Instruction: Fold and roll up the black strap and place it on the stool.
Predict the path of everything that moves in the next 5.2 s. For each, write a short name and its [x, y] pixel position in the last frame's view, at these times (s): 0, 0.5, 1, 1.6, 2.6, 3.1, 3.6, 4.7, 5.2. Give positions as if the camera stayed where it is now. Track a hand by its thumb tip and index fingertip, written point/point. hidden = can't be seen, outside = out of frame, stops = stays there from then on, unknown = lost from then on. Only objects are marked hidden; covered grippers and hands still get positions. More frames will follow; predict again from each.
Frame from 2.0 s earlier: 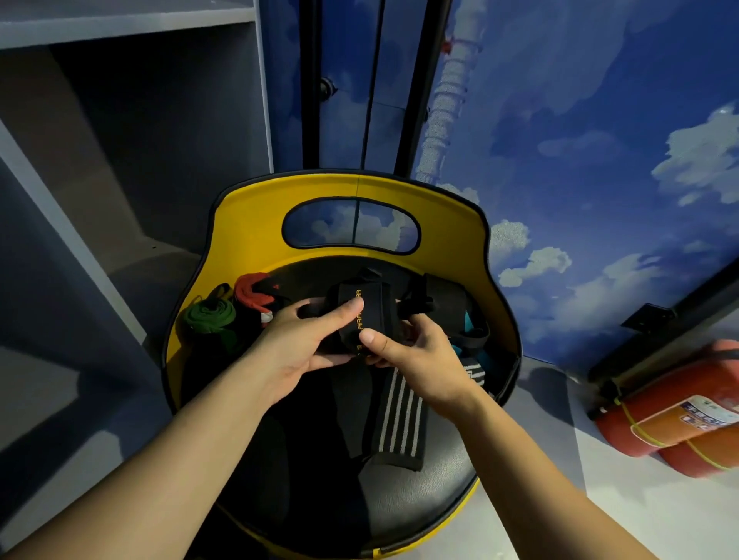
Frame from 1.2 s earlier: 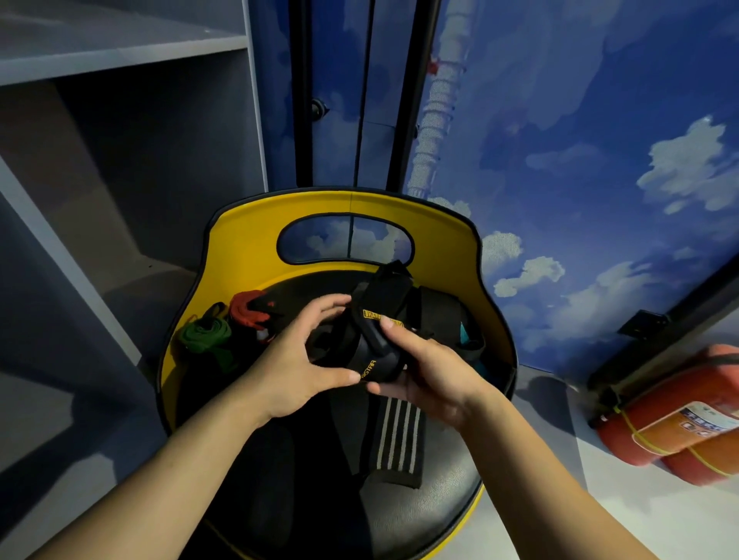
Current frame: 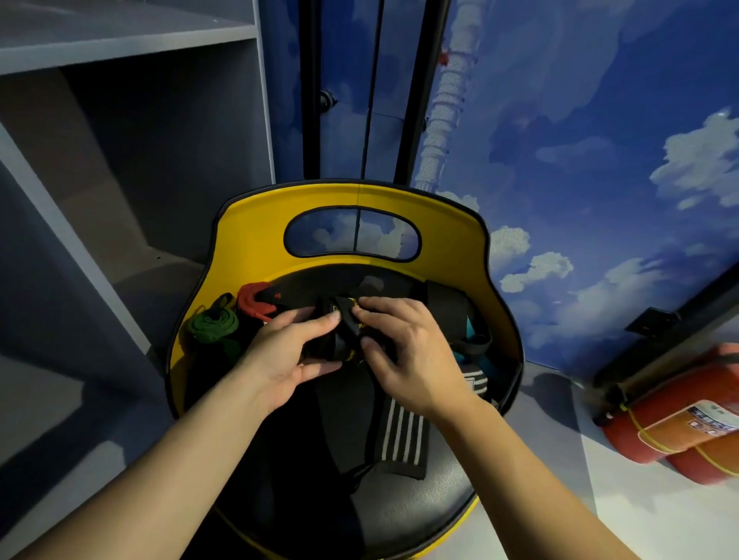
rolled black wrap with yellow label: [344, 331] [360, 317] [338, 330] [315, 370] [307, 384] [270, 350] [270, 338] stops
left hand: [340, 316]/[334, 308] [316, 293]/[331, 309] [317, 339]/[319, 320] [292, 394]/[298, 355] [284, 397]/[291, 366] [248, 368]/[243, 344] [251, 358]/[242, 340] [297, 376]/[293, 367] [346, 414]/[352, 417]
right hand: [365, 339]/[356, 305] [345, 345]/[381, 291] [350, 331]/[347, 318] [315, 399]/[340, 348] [307, 411]/[329, 365] [275, 377]/[296, 335] [272, 362]/[288, 327] [316, 384]/[326, 363] [376, 420]/[372, 427]

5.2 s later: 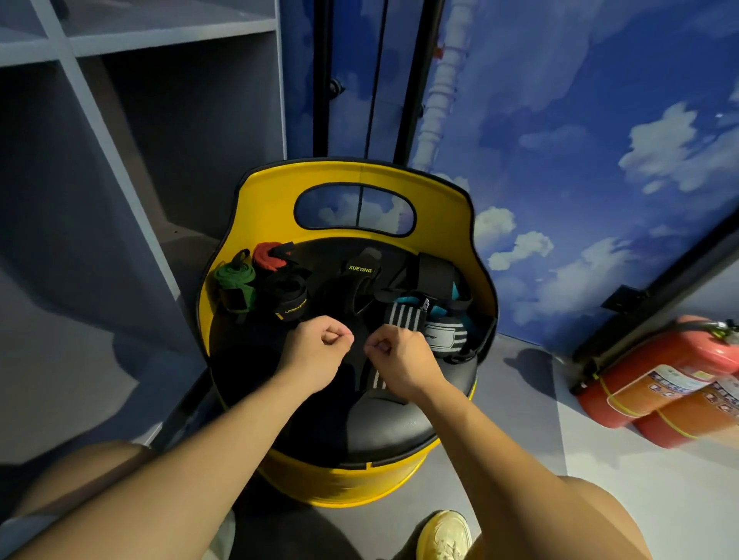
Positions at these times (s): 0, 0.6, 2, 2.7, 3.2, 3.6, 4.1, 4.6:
black XUEYING strap: [357, 298] [356, 307] [359, 313] [361, 310] [363, 316] [354, 309] [351, 313] [350, 316]
black XUEYING strap: [435, 277] [435, 277] [435, 277] [435, 277] [435, 277] [435, 277] [435, 277] [407, 272]
left hand: [345, 341]/[349, 342] [341, 291]/[343, 284] [352, 269]/[349, 260] [350, 265]/[351, 266] [361, 263]/[363, 257] [356, 251]/[355, 238] [347, 256]/[359, 248] [345, 261]/[362, 254]
right hand: [369, 348]/[366, 352] [369, 296]/[372, 285] [386, 302]/[385, 295] [385, 271]/[390, 263] [390, 261]/[396, 257] [386, 253]/[385, 250] [374, 271]/[376, 253] [368, 273]/[372, 265]

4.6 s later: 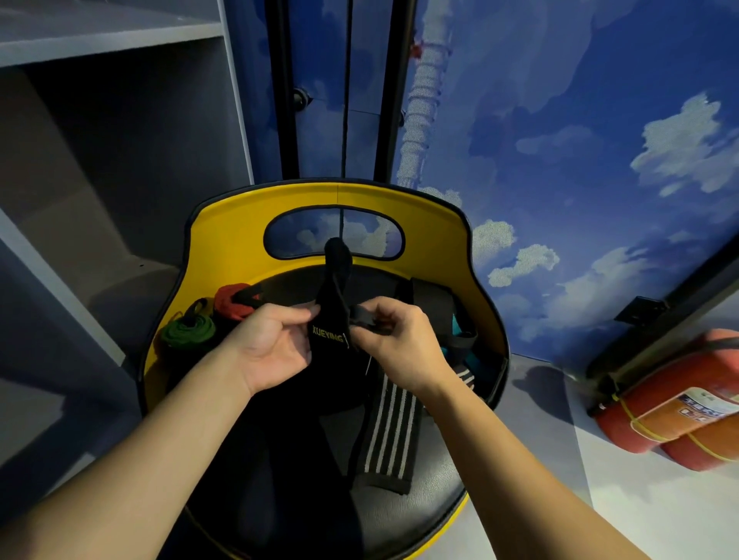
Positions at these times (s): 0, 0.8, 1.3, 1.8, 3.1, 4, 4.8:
black XUEYING strap: [334, 367] [312, 356] [280, 374] [266, 365] [348, 356] [301, 441] [306, 504]
black XUEYING strap: [398, 307] [371, 291] [379, 284] [396, 288] [414, 304] stops
left hand: [318, 316]/[339, 303] [296, 299]/[303, 287] [258, 305]/[266, 293] [239, 269]/[243, 251] [313, 239]/[324, 216] [270, 241]/[279, 206] [283, 334]/[286, 327]
right hand: [348, 330]/[351, 321] [387, 287]/[395, 304] [421, 273]/[418, 280] [445, 278]/[447, 286] [381, 382]/[369, 369] [368, 231]/[350, 244] [339, 341]/[346, 349]

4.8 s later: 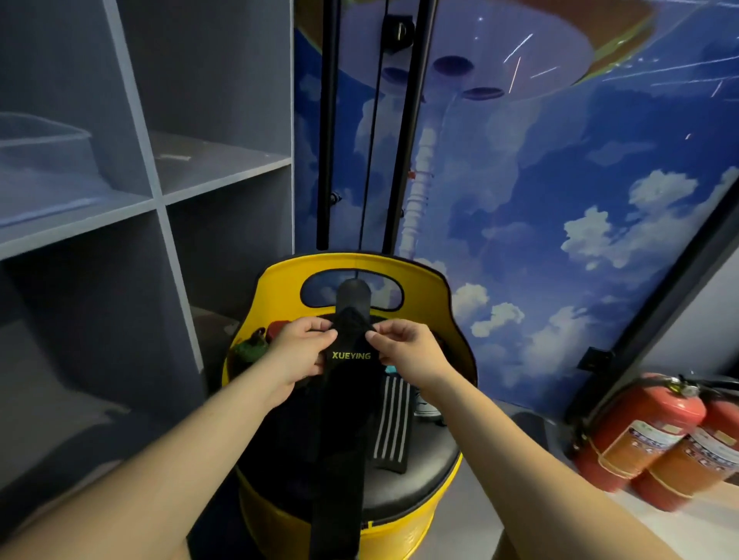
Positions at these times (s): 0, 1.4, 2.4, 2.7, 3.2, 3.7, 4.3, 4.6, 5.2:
black XUEYING strap: [345, 421] [332, 389] [334, 389] [338, 388] [340, 391] [339, 390] [336, 388] [332, 387] [331, 385]
black XUEYING strap: [408, 333] [408, 333] [408, 333] [408, 333] [408, 333] [408, 333] [395, 341] [388, 347] [381, 341]
black and teal strap: [394, 371] [400, 366] [414, 373] [414, 376] [418, 396] [420, 395] [417, 387] stops
left hand: [336, 332]/[337, 329] [321, 327]/[323, 322] [326, 331]/[328, 326] [333, 331]/[336, 326] [335, 332]/[337, 327] [335, 331]/[336, 327] [333, 327]/[335, 323] [328, 326]/[329, 322] [324, 324]/[325, 319]
right hand: [366, 334]/[369, 338] [399, 366]/[400, 352] [435, 355]/[438, 355] [432, 354]/[436, 356] [412, 373]/[434, 357] [419, 367]/[436, 354] [398, 373]/[395, 354] [383, 395]/[376, 372] [387, 335]/[387, 333]

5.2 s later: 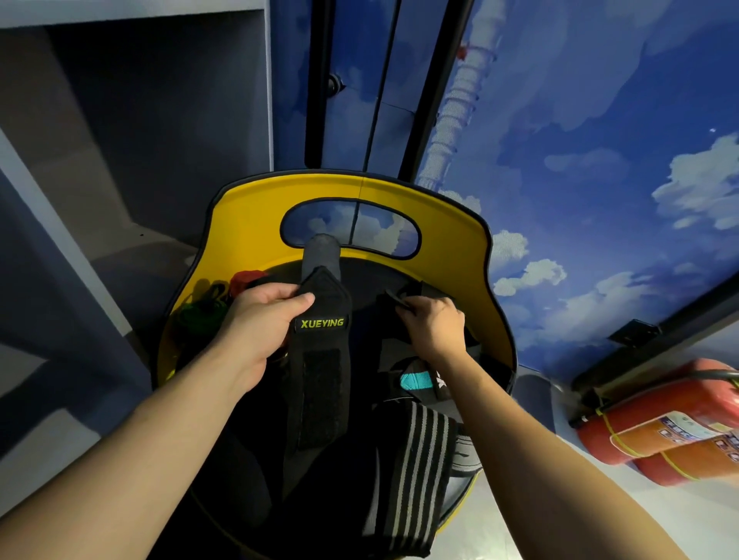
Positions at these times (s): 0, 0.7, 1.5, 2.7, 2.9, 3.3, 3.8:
black XUEYING strap: [319, 390] [316, 351] [357, 436] [259, 555] outside outside outside
black XUEYING strap: [398, 329] [542, 346] hidden hidden hidden hidden hidden
left hand: [312, 295]/[313, 286] [319, 245]/[307, 237] [411, 144]/[343, 62] unknown
right hand: [401, 306]/[399, 301] [407, 228]/[404, 232] [493, 157]/[465, 69] unknown

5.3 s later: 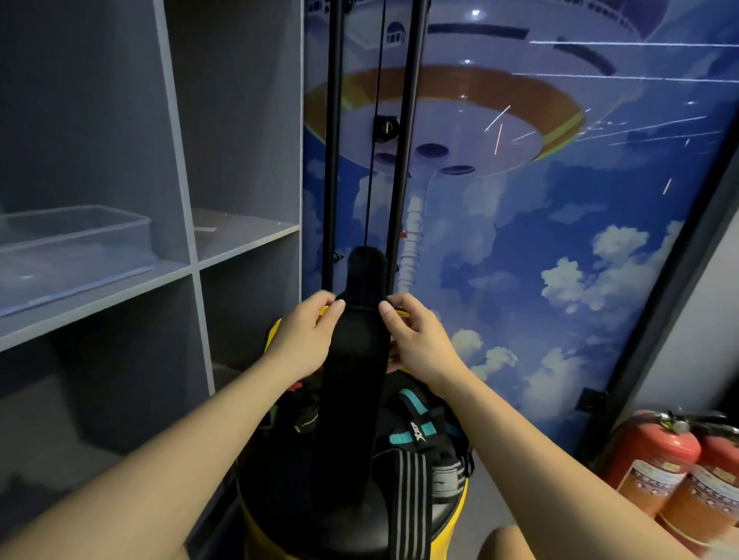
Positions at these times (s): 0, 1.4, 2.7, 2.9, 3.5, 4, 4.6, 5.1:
black XUEYING strap: [350, 393] [331, 400] [343, 440] [343, 436] [342, 434] [341, 431] stops
black XUEYING strap: [353, 393] [333, 400] [343, 440] [343, 436] [342, 434] [341, 431] stops
left hand: [341, 298]/[342, 316] [326, 362]/[324, 354] [319, 496]/[316, 487] [327, 489]/[324, 489] [329, 511]/[331, 499] [329, 490]/[332, 495] [335, 486]/[334, 489] [338, 504]/[337, 486]
right hand: [380, 304]/[378, 307] [355, 363]/[363, 349] [364, 512]/[359, 493] [366, 503]/[361, 486] [352, 510]/[349, 504] [356, 498]/[354, 489] [352, 486]/[349, 479] [352, 490]/[354, 484]

